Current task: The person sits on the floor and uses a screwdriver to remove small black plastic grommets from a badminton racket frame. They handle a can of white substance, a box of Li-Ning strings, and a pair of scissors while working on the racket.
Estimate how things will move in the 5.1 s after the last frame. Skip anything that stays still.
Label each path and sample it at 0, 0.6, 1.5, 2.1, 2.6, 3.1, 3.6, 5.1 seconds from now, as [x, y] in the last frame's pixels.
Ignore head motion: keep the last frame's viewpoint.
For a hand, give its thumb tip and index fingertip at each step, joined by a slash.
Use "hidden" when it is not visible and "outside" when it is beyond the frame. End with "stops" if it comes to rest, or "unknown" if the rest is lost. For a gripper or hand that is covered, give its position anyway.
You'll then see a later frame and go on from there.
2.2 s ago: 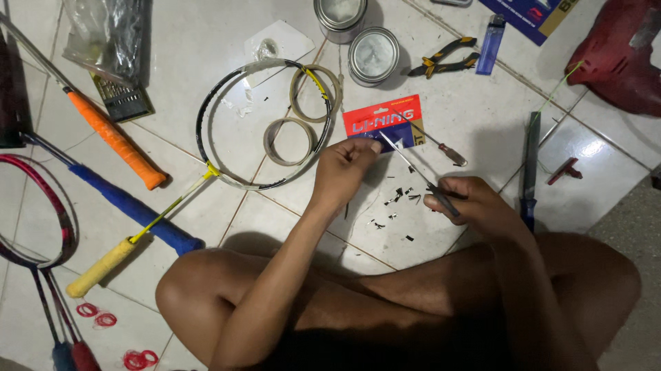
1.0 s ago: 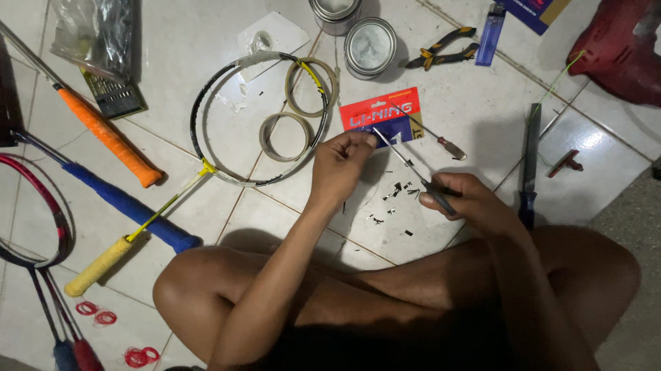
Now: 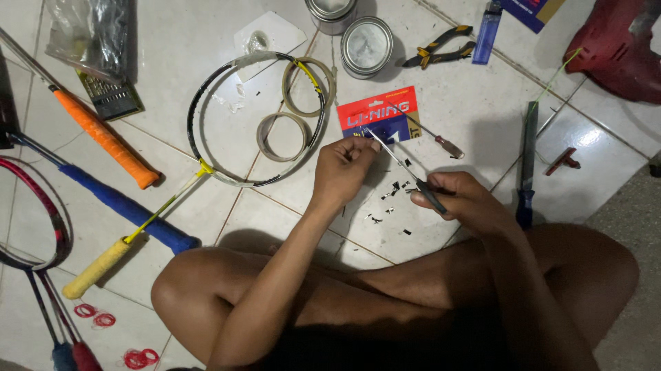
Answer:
black-handled scissors: [410, 173] [410, 172] [412, 169] [412, 171] [414, 173] [428, 176] [492, 118] [478, 120]
small screwdriver: [437, 138] [437, 138] [437, 138] [437, 138] [437, 138] [437, 138] [437, 138] [421, 123]
thin black strip: [343, 210] [342, 209] [342, 205] [342, 206] [340, 205] hidden hidden [295, 192]
left hand: [375, 148]/[378, 148] [373, 148]/[376, 147] [374, 143]/[376, 144] [375, 146]/[379, 147] [373, 144]/[378, 146] [362, 143]/[354, 142] [338, 207]/[337, 177] [370, 185]/[361, 139]
right hand: [410, 194]/[433, 204] [412, 193]/[431, 206] [414, 191]/[434, 202] [414, 193]/[435, 203] [415, 194]/[437, 204] [425, 192]/[444, 199] [488, 139]/[505, 135] [433, 144]/[416, 141]

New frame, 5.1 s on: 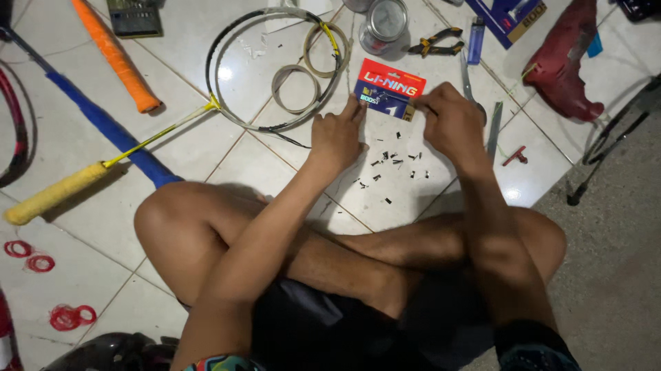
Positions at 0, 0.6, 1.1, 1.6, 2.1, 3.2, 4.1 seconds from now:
small screwdriver: [415, 100] [414, 110] [414, 109] [411, 112] [409, 114] [410, 105] [406, 108]

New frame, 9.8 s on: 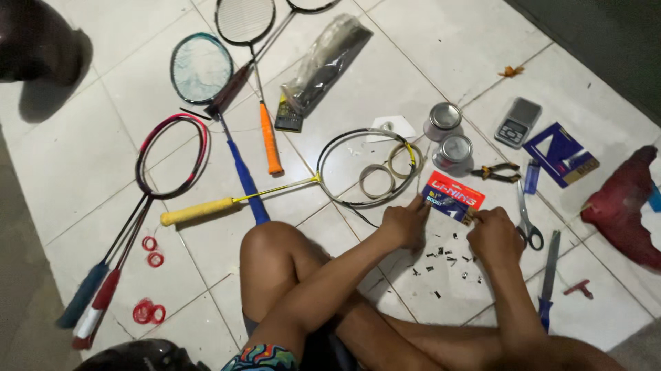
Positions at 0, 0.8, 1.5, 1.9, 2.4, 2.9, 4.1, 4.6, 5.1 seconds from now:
small screwdriver: [470, 215] [472, 216] [474, 217] [468, 220] [468, 222] [482, 225] [481, 226] [486, 216] [487, 215]
left hand: [418, 242]/[430, 205] [417, 236]/[429, 208] [422, 241]/[431, 206] [426, 244]/[431, 212] [430, 211]/[429, 186] [450, 205]/[444, 205] [439, 194]/[451, 189] [438, 190]/[447, 181] [438, 191]/[448, 182]
right hand: [479, 226]/[472, 218] [477, 231]/[471, 221] [480, 230]/[472, 220] [477, 230]/[469, 221] [480, 228]/[473, 223] [493, 234]/[487, 227] [492, 228]/[482, 238] [492, 226]/[493, 220] [495, 222]/[488, 222]

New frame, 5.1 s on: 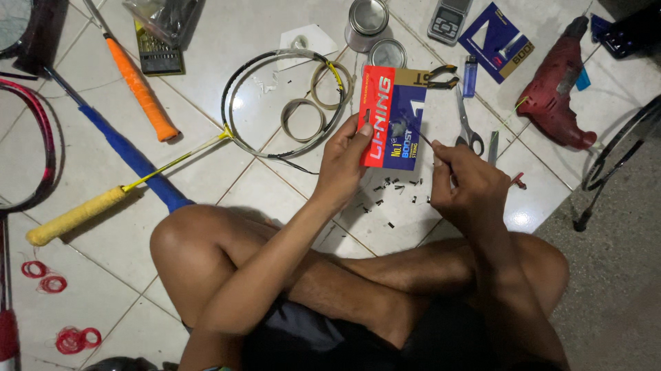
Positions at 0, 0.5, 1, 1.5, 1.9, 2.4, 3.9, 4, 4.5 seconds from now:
red and blue Li-Ning package card: [393, 117] [393, 118] [389, 114] [393, 118] [392, 124] [375, 113] [384, 117] [384, 117] [372, 111]
small screwdriver: [431, 144] [429, 147] [421, 149] [432, 148] [436, 157] [440, 146] [419, 157] [421, 152] [428, 136]
left hand: [370, 125]/[381, 109] [369, 125]/[381, 110] [367, 121]/[378, 106] [370, 127]/[379, 109] [372, 131]/[381, 117] [357, 127]/[360, 109] [382, 144]/[383, 129] [382, 141]/[383, 126] [371, 136]/[373, 119]
right hand: [440, 151]/[433, 153] [447, 152]/[433, 148] [436, 153]/[425, 152] [447, 157]/[433, 148] [452, 160]/[435, 153] [448, 156]/[451, 146] [428, 157]/[414, 162] [429, 158]/[417, 158] [445, 149]/[431, 135]

